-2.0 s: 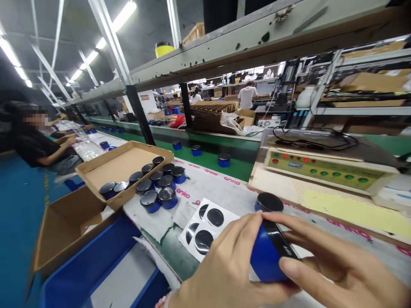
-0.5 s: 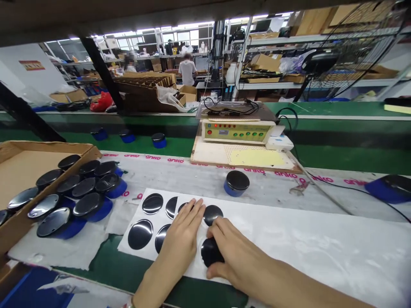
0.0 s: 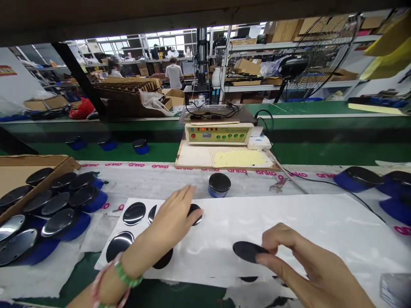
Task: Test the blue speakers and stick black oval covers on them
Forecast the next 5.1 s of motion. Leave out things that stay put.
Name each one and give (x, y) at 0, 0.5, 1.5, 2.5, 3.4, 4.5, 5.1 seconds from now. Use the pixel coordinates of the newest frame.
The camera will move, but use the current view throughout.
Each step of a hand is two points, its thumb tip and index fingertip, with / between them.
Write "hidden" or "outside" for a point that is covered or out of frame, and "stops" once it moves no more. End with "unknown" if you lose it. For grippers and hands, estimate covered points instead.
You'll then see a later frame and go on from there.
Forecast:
blue speaker with black top: (219, 185) (213, 224) (215, 235) (229, 250) (229, 254) hidden (145, 142)
black oval cover: (250, 252) (280, 194) hidden (231, 249) (231, 253) hidden (144, 139)
blue speaker with black top: hidden hidden hidden hidden hidden outside (298, 178)
blue speaker with black top: (398, 210) (398, 210) (398, 210) (398, 210) (398, 210) (398, 210) (339, 181)
white backing sheet of black covers: (247, 235) (247, 235) hidden (247, 230) (247, 230) (247, 230) (266, 241)
left hand: (200, 208)/(197, 187) (214, 235)/(206, 201) (218, 255)/(211, 210) (227, 260)/(215, 220) (227, 259)/(216, 221) unknown
right hand: (254, 250)/(258, 252) (301, 220)/(297, 207) unknown

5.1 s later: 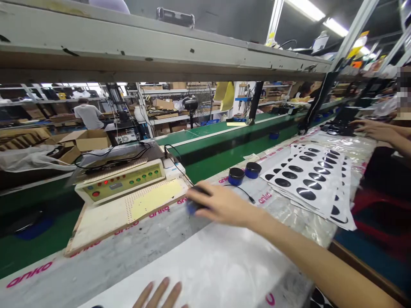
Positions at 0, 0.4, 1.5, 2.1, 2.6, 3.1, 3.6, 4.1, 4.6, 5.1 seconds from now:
blue speaker with black top: (194, 204) (154, 230) outside outside outside outside outside outside (119, 289) (109, 246)
blue speaker with black top: (209, 198) (176, 223) stops
black test cable with plug: (251, 200) hidden hidden (159, 275) (137, 276) outside outside (173, 299) (188, 283) (210, 229)
white backing sheet of black covers: (200, 280) (213, 283) stops
right hand: (198, 213)/(187, 196) (208, 185)/(205, 178) unknown

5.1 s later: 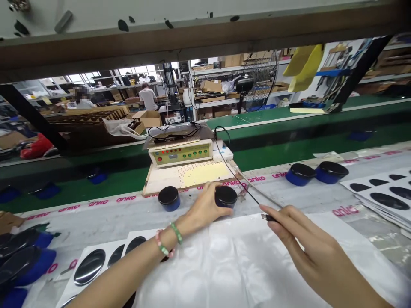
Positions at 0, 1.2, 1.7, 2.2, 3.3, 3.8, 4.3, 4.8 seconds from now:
blue speaker with black top: (225, 198) (200, 270) (202, 278) (206, 287) (204, 193) (200, 199) (208, 170) (210, 169)
black test cable with plug: (268, 217) (232, 266) hidden hidden (280, 244) (278, 237) (276, 230) (264, 242)
left hand: (236, 215)/(226, 186) outside/(221, 253) unknown
right hand: (276, 226)/(260, 211) (225, 272)/(221, 290) unknown

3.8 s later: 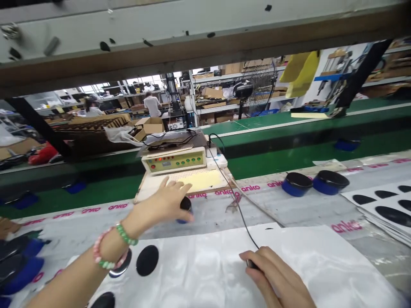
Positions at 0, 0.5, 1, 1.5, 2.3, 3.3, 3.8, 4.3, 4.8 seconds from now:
blue speaker with black top: (184, 209) (199, 178) (203, 176) stops
blue speaker with black top: (297, 184) (297, 184) (297, 184) (217, 223) (158, 274) (172, 300) (172, 266) (173, 262) (177, 261)
black test cable with plug: (261, 254) (261, 247) (247, 260) (272, 261) (180, 289) (173, 244) (171, 227) (157, 223) (162, 222)
left hand: (205, 210)/(204, 192) (206, 183)/(202, 169) (296, 176)/(289, 164) (219, 217)/(228, 201) outside/(135, 244) outside (158, 269)/(165, 235) (159, 264)/(171, 232) (165, 262)/(180, 234)

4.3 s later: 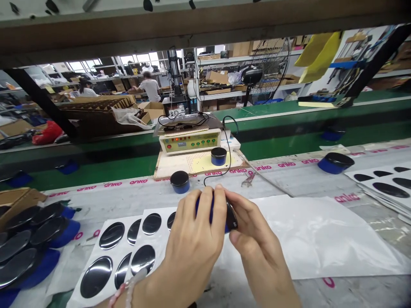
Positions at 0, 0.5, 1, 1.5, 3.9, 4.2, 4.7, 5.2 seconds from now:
blue speaker with black top: (218, 214) (221, 214) (223, 222) (196, 184) (199, 183) stops
blue speaker with black top: (336, 163) (336, 163) (336, 163) (336, 163) (174, 242) (185, 246) (167, 225) (157, 223)
black test cable with plug: (207, 182) (205, 184) (224, 192) (299, 209) hidden (229, 238) (253, 247) (237, 242)
left hand: (209, 215)/(220, 189) (213, 214)/(226, 192) (236, 235)/(223, 195) (207, 189)/(198, 170) (152, 225)/(170, 208) (170, 238)/(177, 210) (144, 211)/(160, 200) (131, 211)/(151, 200)
right hand: (230, 226)/(230, 194) (233, 223)/(233, 198) (245, 233)/(231, 217) (293, 213)/(286, 209) unknown

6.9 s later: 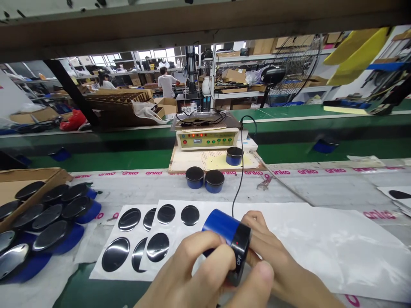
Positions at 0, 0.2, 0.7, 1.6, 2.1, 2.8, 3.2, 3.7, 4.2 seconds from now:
blue speaker with black top: (227, 233) (227, 235) (231, 197) (236, 186) (238, 182) stops
blue speaker with black top: (325, 145) (325, 145) (325, 145) (281, 175) (203, 220) (205, 226) (224, 242) (225, 235) (157, 172)
black test cable with plug: (234, 214) (237, 216) (295, 214) (262, 216) (236, 217) (234, 220) (244, 216) (255, 223) hidden
right hand: (242, 246)/(243, 260) (245, 248)/(244, 262) (306, 221)/(305, 237) (312, 172)/(305, 152) (238, 224)/(248, 243) (229, 228)/(242, 243) (245, 244)/(242, 256) (249, 248)/(245, 259) unknown

